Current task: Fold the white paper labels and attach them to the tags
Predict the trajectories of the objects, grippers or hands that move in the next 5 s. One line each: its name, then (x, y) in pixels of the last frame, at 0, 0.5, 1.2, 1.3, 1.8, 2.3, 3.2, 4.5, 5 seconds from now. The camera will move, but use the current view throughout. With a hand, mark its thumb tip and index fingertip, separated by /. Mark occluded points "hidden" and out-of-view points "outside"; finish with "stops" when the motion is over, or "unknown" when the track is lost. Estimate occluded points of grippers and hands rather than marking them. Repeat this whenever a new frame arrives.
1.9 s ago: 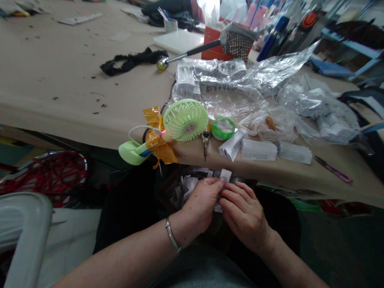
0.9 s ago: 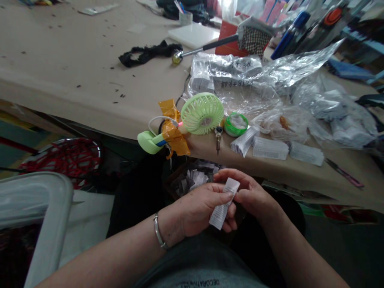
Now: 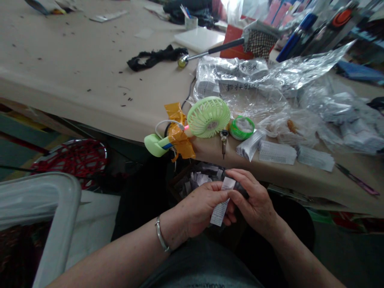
white paper label stack: (223, 202) (217, 194) (215, 188) (217, 189) (219, 195) (218, 192) (220, 185) (222, 164) (218, 178)
left hand: (238, 192)/(236, 199) (231, 183)/(230, 193) (221, 176)/(228, 176) (223, 177)/(230, 177) (228, 183)/(233, 187) (229, 184)/(230, 192) (229, 182)/(230, 193) (220, 161)/(224, 168) (216, 174)/(221, 180)
right hand: (230, 191)/(225, 174) (228, 177)/(225, 179) (213, 217)/(234, 178) (213, 214)/(235, 178) (232, 199)/(234, 176) (226, 178)/(223, 172) (225, 174)/(226, 178) (226, 160)/(225, 164) (238, 172)/(235, 173)

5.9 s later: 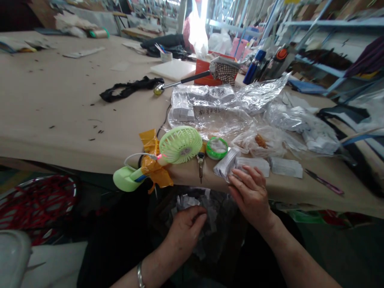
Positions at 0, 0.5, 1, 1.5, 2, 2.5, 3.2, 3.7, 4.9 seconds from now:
white paper label: (230, 175) (229, 200) (227, 206) (231, 209) (228, 210) (229, 212) (221, 215) (219, 217) (219, 239)
white paper label: hidden hidden (243, 177) (232, 206) hidden hidden hidden hidden hidden
white paper label: hidden hidden hidden hidden hidden (284, 178) (221, 213) hidden hidden
left hand: (206, 215)/(211, 218) (230, 188)/(236, 191) (231, 194)/(234, 195) (241, 197)/(243, 199) (236, 198)/(238, 198) (234, 201)/(236, 203) (230, 204)/(230, 206) (225, 202)/(230, 205) (233, 226)/(232, 238)
right hand: (231, 186)/(228, 178) (239, 215)/(232, 214) (249, 184)/(246, 180) (239, 215)/(234, 220) (248, 209)/(244, 201) (283, 190)/(281, 182) (227, 225)/(220, 228) (234, 219)/(232, 207) (228, 230)/(218, 215)

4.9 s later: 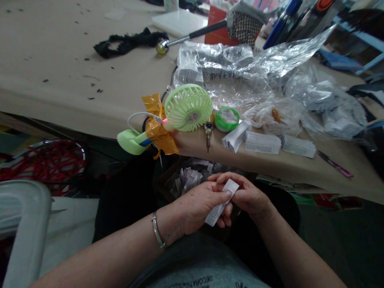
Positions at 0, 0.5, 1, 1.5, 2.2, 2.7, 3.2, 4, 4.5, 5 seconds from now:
white paper label: (221, 203) (214, 196) (209, 193) (205, 167) (207, 159) (207, 160) hidden hidden hidden hidden
white paper label: hidden hidden hidden hidden hidden hidden (235, 139) (229, 175) (231, 179) (233, 184)
white paper label: hidden hidden hidden hidden hidden hidden hidden hidden (258, 159) (237, 181)
left hand: (237, 193)/(234, 203) (228, 185)/(227, 194) (220, 180)/(222, 189) (206, 166)/(211, 169) (204, 155)/(209, 162) (204, 156)/(209, 163) (201, 172)/(207, 171) (237, 164)/(239, 166) (240, 168)/(244, 169) (253, 171)/(255, 175)
right hand: (231, 196)/(221, 184) (226, 185)/(220, 173) (219, 173)/(219, 177) (211, 162)/(211, 167) (211, 156)/(210, 159) (211, 157)/(209, 158) (235, 158)/(235, 148) (251, 165)/(254, 151) (260, 167)/(255, 165) (241, 187)/(235, 190)

